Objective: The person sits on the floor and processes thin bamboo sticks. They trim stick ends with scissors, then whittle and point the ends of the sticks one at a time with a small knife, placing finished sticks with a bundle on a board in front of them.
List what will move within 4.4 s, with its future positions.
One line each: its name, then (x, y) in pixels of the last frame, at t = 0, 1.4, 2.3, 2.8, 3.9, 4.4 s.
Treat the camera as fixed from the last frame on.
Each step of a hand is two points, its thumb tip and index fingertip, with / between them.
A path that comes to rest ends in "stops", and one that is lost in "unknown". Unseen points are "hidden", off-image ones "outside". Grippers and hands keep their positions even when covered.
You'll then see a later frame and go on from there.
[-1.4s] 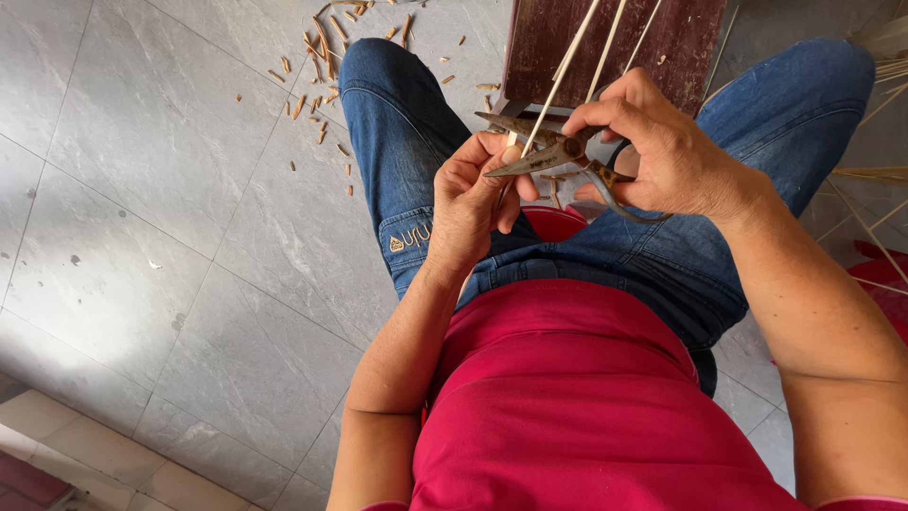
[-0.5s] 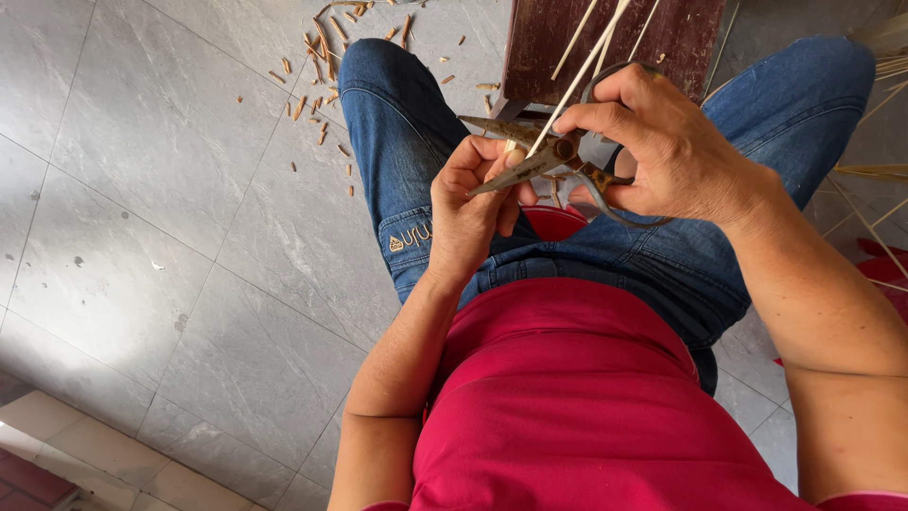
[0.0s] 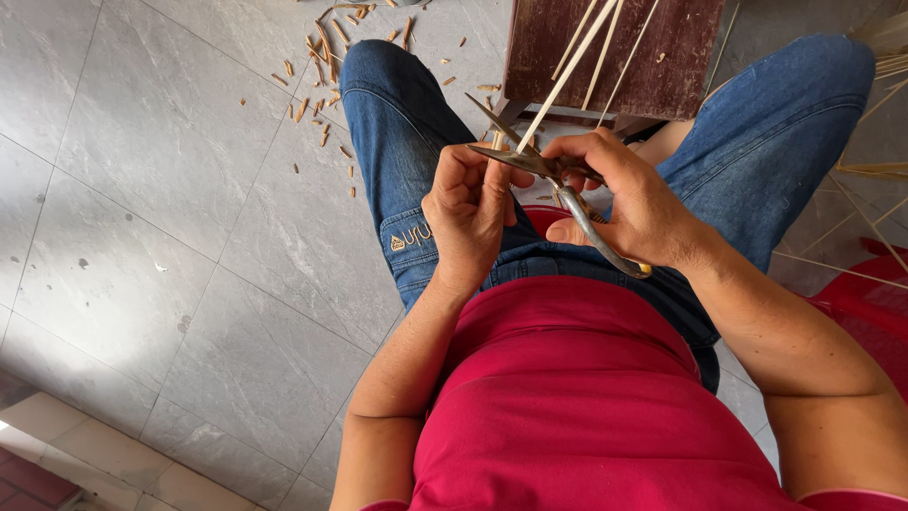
large rusty scissors: (550, 169) (559, 165) (578, 175) (625, 113) (700, 74) (700, 74)
bundle of bamboo strips: (498, 145) (487, 143) (522, 157) (480, 140) outside outside
long bamboo strip: (567, 74) (541, 53) (567, 50) outside stops
left hand: (501, 159)/(498, 160) (497, 148)/(497, 149) (527, 164)/(519, 164) (486, 144)/(498, 137) (757, 39)/outside (583, 50)/(584, 43)
right hand: (544, 243)/(545, 158) (545, 205)/(543, 151) (559, 198)/(558, 174) (589, 134)/(609, 118) (527, 192)/(519, 167) outside

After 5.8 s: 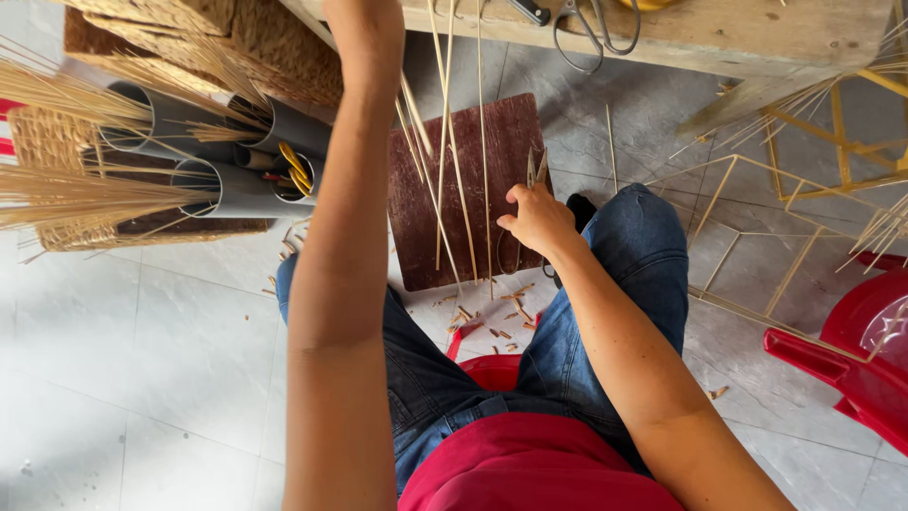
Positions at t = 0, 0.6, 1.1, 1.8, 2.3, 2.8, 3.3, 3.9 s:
large rusty scissors: (533, 185) (533, 178) (526, 220) stops
silver metal scissors: (586, 23) (586, 23) (577, 31) (236, 150) (149, 193) (120, 240) stops
bundle of bamboo strips: (409, 106) (454, 106) (458, 115) (484, 137) (479, 77) (489, 84) (465, 96) (459, 145)
left hand: outside (498, 137)/(421, 81) (476, 131)/(469, 124) (494, 174)/(482, 140) (498, 171)/(487, 138) (506, 168)/(492, 136) (484, 141)/(458, 112) (249, 213)/(250, 204)
right hand: (498, 220)/(511, 197) (500, 204)/(515, 177) outside/(621, 16) (353, 121)/(352, 121) (219, 155)/(226, 163) (253, 177)/(250, 166) (447, 172)/(443, 149) (471, 217)/(469, 187)

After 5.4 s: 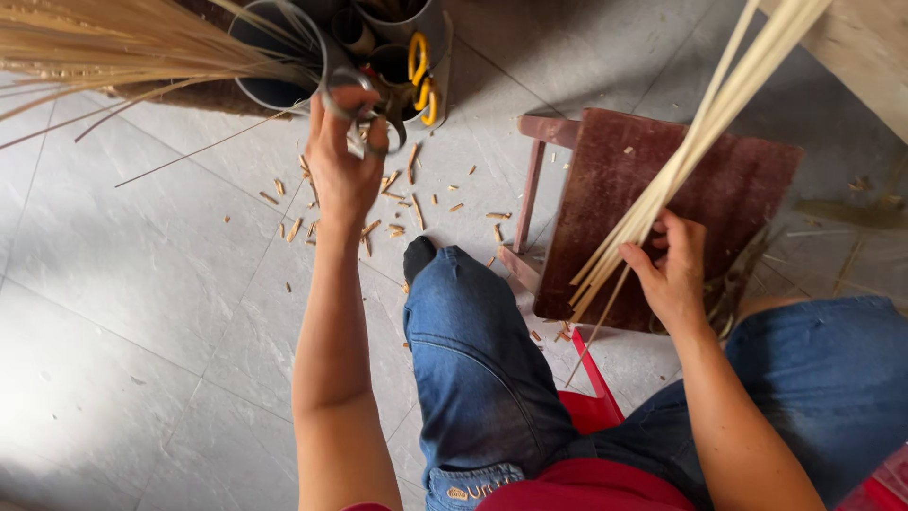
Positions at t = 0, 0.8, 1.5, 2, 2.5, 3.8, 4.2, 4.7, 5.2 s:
large rusty scissors: (739, 278) (739, 278) outside hidden hidden outside stops
small black-handled knife: hidden hidden (872, 12) (872, 12) hidden (627, 280) (603, 313) (636, 315) (637, 337)
bundle of bamboo strips: (681, 163) (709, 165) stops
thin bamboo strip: hidden hidden hidden hidden hidden hidden hidden (630, 228) (498, 411)
left hand: (372, 124)/(368, 99) (454, 213)/(453, 181) (580, 282)/(578, 263) (593, 262)/(592, 238) (592, 250)/(575, 203) (627, 281)/(602, 222) (615, 268)/(605, 236) (614, 254)/(619, 233) (569, 429)/(568, 402)
right hand: (622, 248)/(655, 210) (722, 247)/(758, 239) (854, 196)/outside unknown

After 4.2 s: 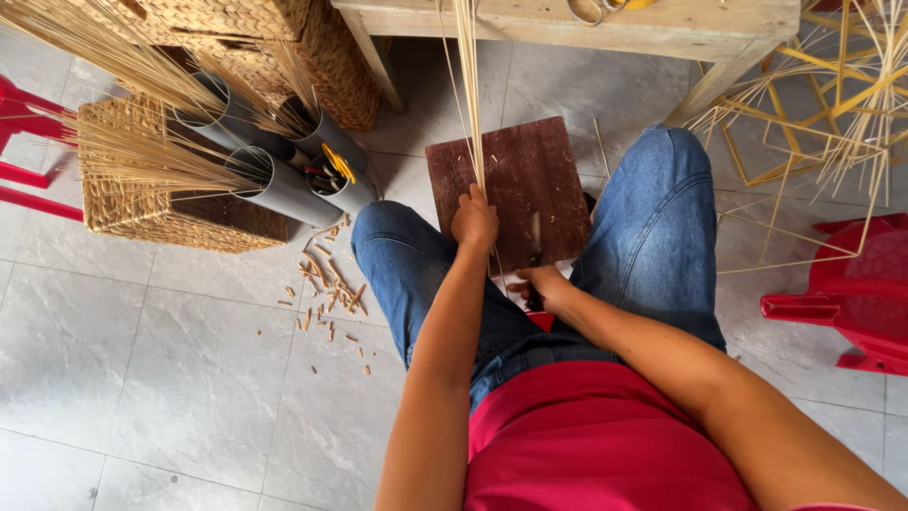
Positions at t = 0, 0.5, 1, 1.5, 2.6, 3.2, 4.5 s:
small black-handled knife: (535, 258) (538, 234) (532, 238) (614, 202) (593, 238) (601, 301) (605, 309)
thin bamboo strip: hidden (476, 167) (360, 225) (401, 308) (424, 382) (424, 357) (375, 375)
left hand: (496, 203)/(476, 187) (478, 188)/(475, 175) (413, 228)/(403, 211) (429, 297)/(440, 282) (496, 307)/(499, 279) (496, 315)/(502, 302) (533, 343)/(537, 353)
right hand: (511, 267)/(507, 272) (538, 250)/(530, 259) (525, 270)/(511, 266) (578, 231)/(566, 233) (600, 278)/(569, 287) (615, 338)/(578, 296) (614, 335)/(568, 302)

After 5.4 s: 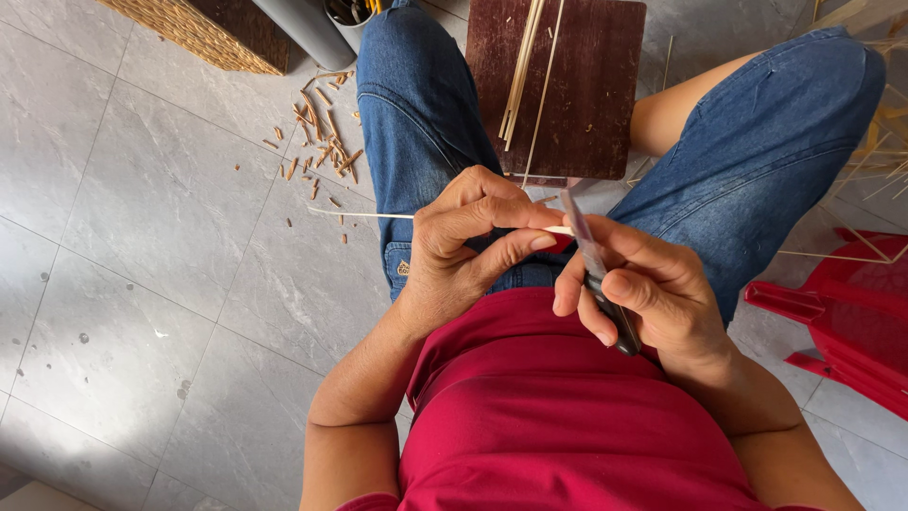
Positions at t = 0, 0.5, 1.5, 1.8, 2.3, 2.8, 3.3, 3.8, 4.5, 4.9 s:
small black-handled knife: (594, 270) (591, 278) (590, 283) (587, 284) (577, 279) (601, 267) (579, 267) (599, 259) (609, 253) (596, 246)
thin bamboo strip: (433, 217) (423, 206) (415, 212) (413, 217) (419, 232) (423, 240) (423, 243) (436, 244) (467, 237) (467, 236)
left hand: (548, 246)/(552, 213) (547, 253)/(548, 232) (550, 262)/(548, 244) (551, 267)/(546, 249) (546, 257)/(536, 244) (544, 244)/(551, 232) (549, 244)/(552, 233) (543, 238)/(548, 234) (538, 237)/(547, 228) (538, 230)/(543, 224)
right hand: (619, 273)/(576, 217) (618, 281)/(568, 237) (622, 287)/(578, 263) (616, 286)/(575, 262) (601, 274)/(564, 247) (628, 262)/(584, 222) (601, 257)/(569, 231) (624, 253)/(584, 218) (636, 246)/(594, 210) (623, 239)/(582, 208)

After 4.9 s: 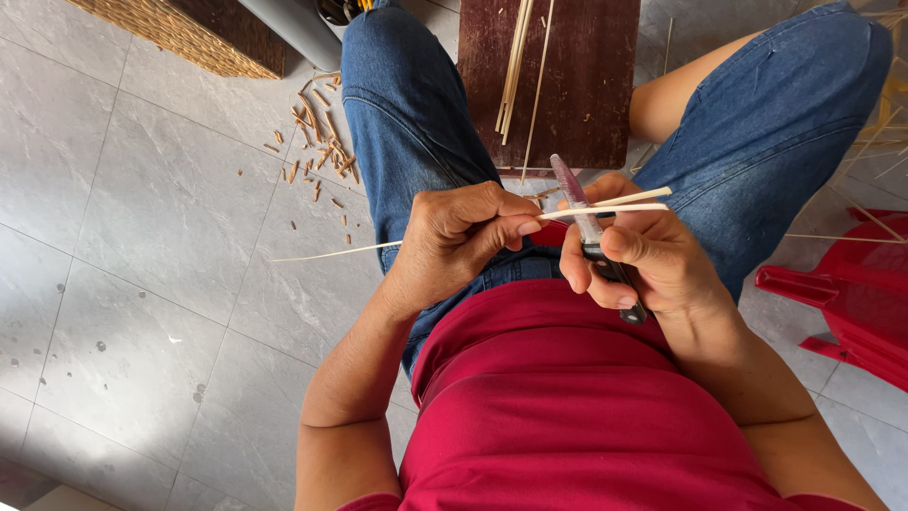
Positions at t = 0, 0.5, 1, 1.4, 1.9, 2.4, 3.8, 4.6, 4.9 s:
small black-handled knife: (592, 237) (600, 243) (583, 241) (570, 238) (589, 236) (602, 235) (585, 225) (572, 223) (585, 224)
thin bamboo strip: (461, 233) (518, 222) (549, 220) (559, 214) (585, 215) (597, 214) (599, 202) stops
left hand: (532, 224)/(537, 217) (536, 231)/(546, 215) (536, 233)/(543, 215) (546, 222)/(549, 216) (538, 225)/(541, 217) (538, 217)/(546, 208) (543, 210)/(547, 207) stops
right hand: (617, 229)/(576, 200) (624, 235)/(588, 200) (606, 233)/(573, 202) (589, 231)/(558, 206) (611, 232)/(573, 198) (626, 224)/(591, 188) (604, 218)/(574, 187) (593, 215)/(565, 191) (608, 214)/(573, 189)

